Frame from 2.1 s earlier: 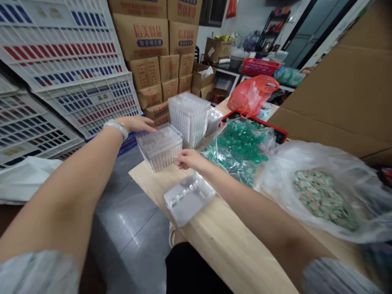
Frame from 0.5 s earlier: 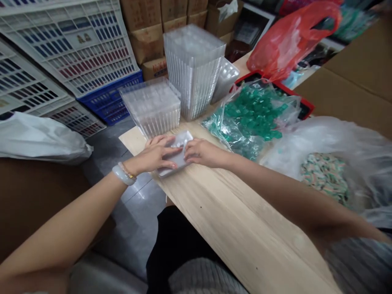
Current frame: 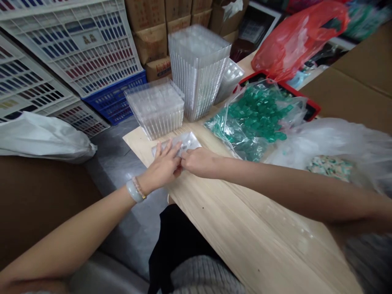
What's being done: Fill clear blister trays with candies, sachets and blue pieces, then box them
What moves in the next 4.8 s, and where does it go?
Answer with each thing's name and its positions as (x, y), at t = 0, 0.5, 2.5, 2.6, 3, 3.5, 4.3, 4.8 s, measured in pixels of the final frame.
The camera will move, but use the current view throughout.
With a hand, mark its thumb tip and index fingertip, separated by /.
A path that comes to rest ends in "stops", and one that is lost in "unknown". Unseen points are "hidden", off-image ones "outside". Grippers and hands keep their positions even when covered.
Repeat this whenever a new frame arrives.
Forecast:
clear blister tray: (183, 147) (269, 205) hidden hidden hidden hidden (281, 237) (281, 237)
clear blister tray: hidden hidden hidden hidden (183, 148) (254, 207) (247, 217) (247, 217)
clear blister tray: hidden hidden hidden hidden hidden hidden (180, 146) (211, 204)
left hand: (182, 169)/(180, 166) (182, 170)/(185, 144) unknown
right hand: (187, 163)/(186, 165) (256, 214)/(253, 219) (265, 208)/(266, 193) (228, 182)/(223, 171) (192, 163)/(192, 164) (243, 227)/(249, 234) (186, 163)/(187, 163) (220, 229)/(228, 223)

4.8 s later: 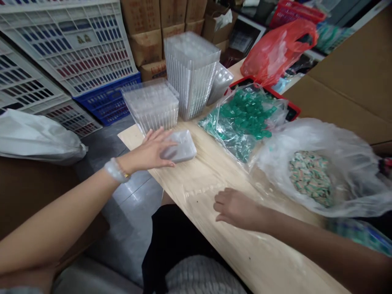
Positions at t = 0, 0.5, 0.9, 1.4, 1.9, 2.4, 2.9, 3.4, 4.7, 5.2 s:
small nested stack of clear blister trays: (176, 148) (174, 148) (174, 149) (175, 147) (167, 141) stops
clear blister tray: (265, 214) (265, 214) (265, 214) (265, 214) (265, 214) (265, 214) (265, 214) outside hidden (268, 255)
clear blister tray: (237, 202) (237, 202) (237, 202) (237, 202) (242, 219) (245, 231) (236, 230) (230, 216) (217, 193) (217, 193)
clear blister tray: (205, 196) (201, 192) (201, 192) (201, 192) (213, 196) (199, 200) (194, 186) (186, 182) stops
clear blister tray: hidden (177, 145) (177, 146) (179, 144) (248, 153) (229, 155) (215, 156) stops
bunch of green candies: hidden hidden hidden hidden hidden hidden hidden hidden (266, 132) (323, 213)
left hand: (176, 165)/(178, 146) (171, 159)/(176, 149) (171, 159)/(176, 149) (171, 159)/(172, 152) (210, 206)/(217, 196) (210, 226)/(215, 205) (207, 217)/(217, 191) (249, 244)/(258, 228) (271, 126)/(274, 125) (336, 222)/(322, 216)
right hand: (213, 217)/(220, 212) (184, 154)/(182, 154) (184, 154)/(182, 154) (183, 157)/(181, 157) (267, 180)/(262, 180) (238, 213)/(240, 201) (240, 249)/(238, 227) (292, 279)/(301, 265) (273, 133)/(268, 129) (344, 220)/(332, 214)

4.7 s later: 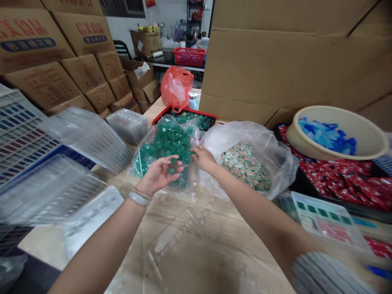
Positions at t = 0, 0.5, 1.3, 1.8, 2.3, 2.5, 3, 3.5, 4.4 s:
bunch of green candies: (173, 167) (236, 215) (277, 270) (266, 235) (268, 239) (268, 246) (283, 252) (284, 244) (275, 245)
left hand: (172, 161)/(177, 157) (255, 228)/(249, 224) (310, 287)/(307, 291) (287, 252)/(282, 237) (285, 246)/(283, 239) (297, 249)/(295, 248) (299, 256)/(294, 264) (277, 198)/(271, 211) (290, 248)/(273, 220)
right hand: (194, 155)/(190, 152) (258, 223)/(253, 218) outside/(312, 281) (299, 250)/(295, 247) (291, 249)/(286, 240) (306, 260)/(295, 243) (308, 270)/(304, 257) (299, 256)/(293, 250) (295, 255)/(286, 243)

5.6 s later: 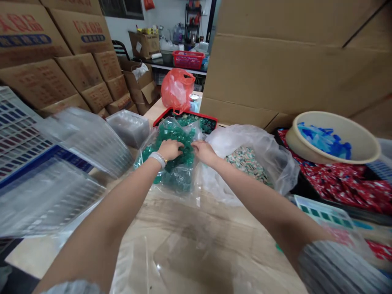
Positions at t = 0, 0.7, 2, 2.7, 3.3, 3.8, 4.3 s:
few green candies: (181, 149) (175, 160) (276, 250) (303, 259) (303, 242) (227, 191) (265, 212)
left hand: (182, 153)/(182, 149) (176, 154)/(178, 152) (275, 251)/(276, 242) (294, 254)/(289, 255) (287, 233)/(277, 231) (229, 193)/(223, 194) (259, 213)/(255, 219)
right hand: (195, 149)/(189, 148) (195, 150)/(195, 151) (279, 245)/(272, 236) (294, 253)/(283, 247) (284, 189)/(271, 185) (215, 105)/(212, 107) (262, 219)/(255, 212)

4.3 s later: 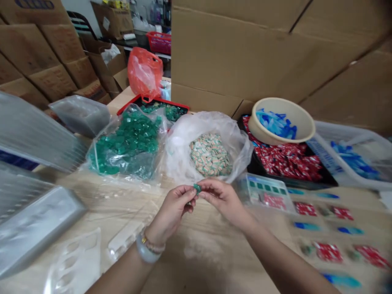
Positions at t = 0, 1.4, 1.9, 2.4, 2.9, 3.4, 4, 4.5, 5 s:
clear blister tray: (212, 264) (212, 264) (216, 276) (216, 275) (207, 269) stops
few green candies: (197, 188) (211, 224) (234, 266) (225, 268) (222, 261) stops
handful of green candies: hidden hidden hidden hidden hidden (139, 125) (120, 125) (156, 169) (193, 266)
left hand: (198, 190)/(197, 197) (212, 225)/(218, 223) (216, 272)/(225, 250) (211, 275)/(218, 257) (126, 153)/(129, 145) (144, 131)/(142, 122) (121, 122)/(122, 117) (160, 168)/(161, 164) (202, 252)/(203, 247)
right hand: (201, 196)/(197, 191) (224, 225)/(222, 211) (238, 268)/(236, 266) (228, 279)/(222, 270) (227, 216)/(225, 209) (155, 125)/(152, 124) (155, 131)/(152, 129) (163, 164)/(167, 159) (229, 256)/(226, 247)

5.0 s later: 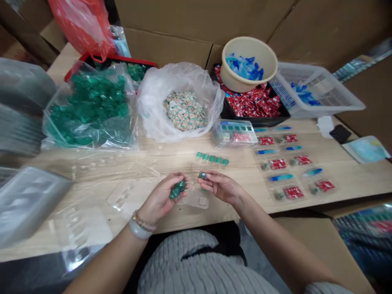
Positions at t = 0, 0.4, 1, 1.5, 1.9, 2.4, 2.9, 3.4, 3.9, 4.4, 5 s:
handful of green candies: (178, 189) (179, 192) (182, 189) (186, 191) (186, 201) (189, 200) (180, 202) (180, 203) (160, 187) (152, 202) (175, 198)
left hand: (183, 179)/(184, 177) (188, 188)/(183, 184) (186, 192)/(184, 185) (196, 194)/(194, 188) (198, 191)/(198, 196) (194, 184)/(194, 190) (186, 195)/(189, 188) (186, 196)/(189, 188) (163, 179)/(165, 183) (157, 201)/(159, 193) (182, 199)/(182, 194)
right hand: (206, 177)/(203, 174) (196, 186)/(193, 184) (190, 192)/(185, 187) (196, 194)/(199, 187) (196, 191)/(193, 185) (205, 190)/(199, 186) (199, 187)/(198, 185) (203, 197)/(197, 196) (170, 152)/(172, 155) (170, 190)/(170, 189) (184, 193)/(183, 189)

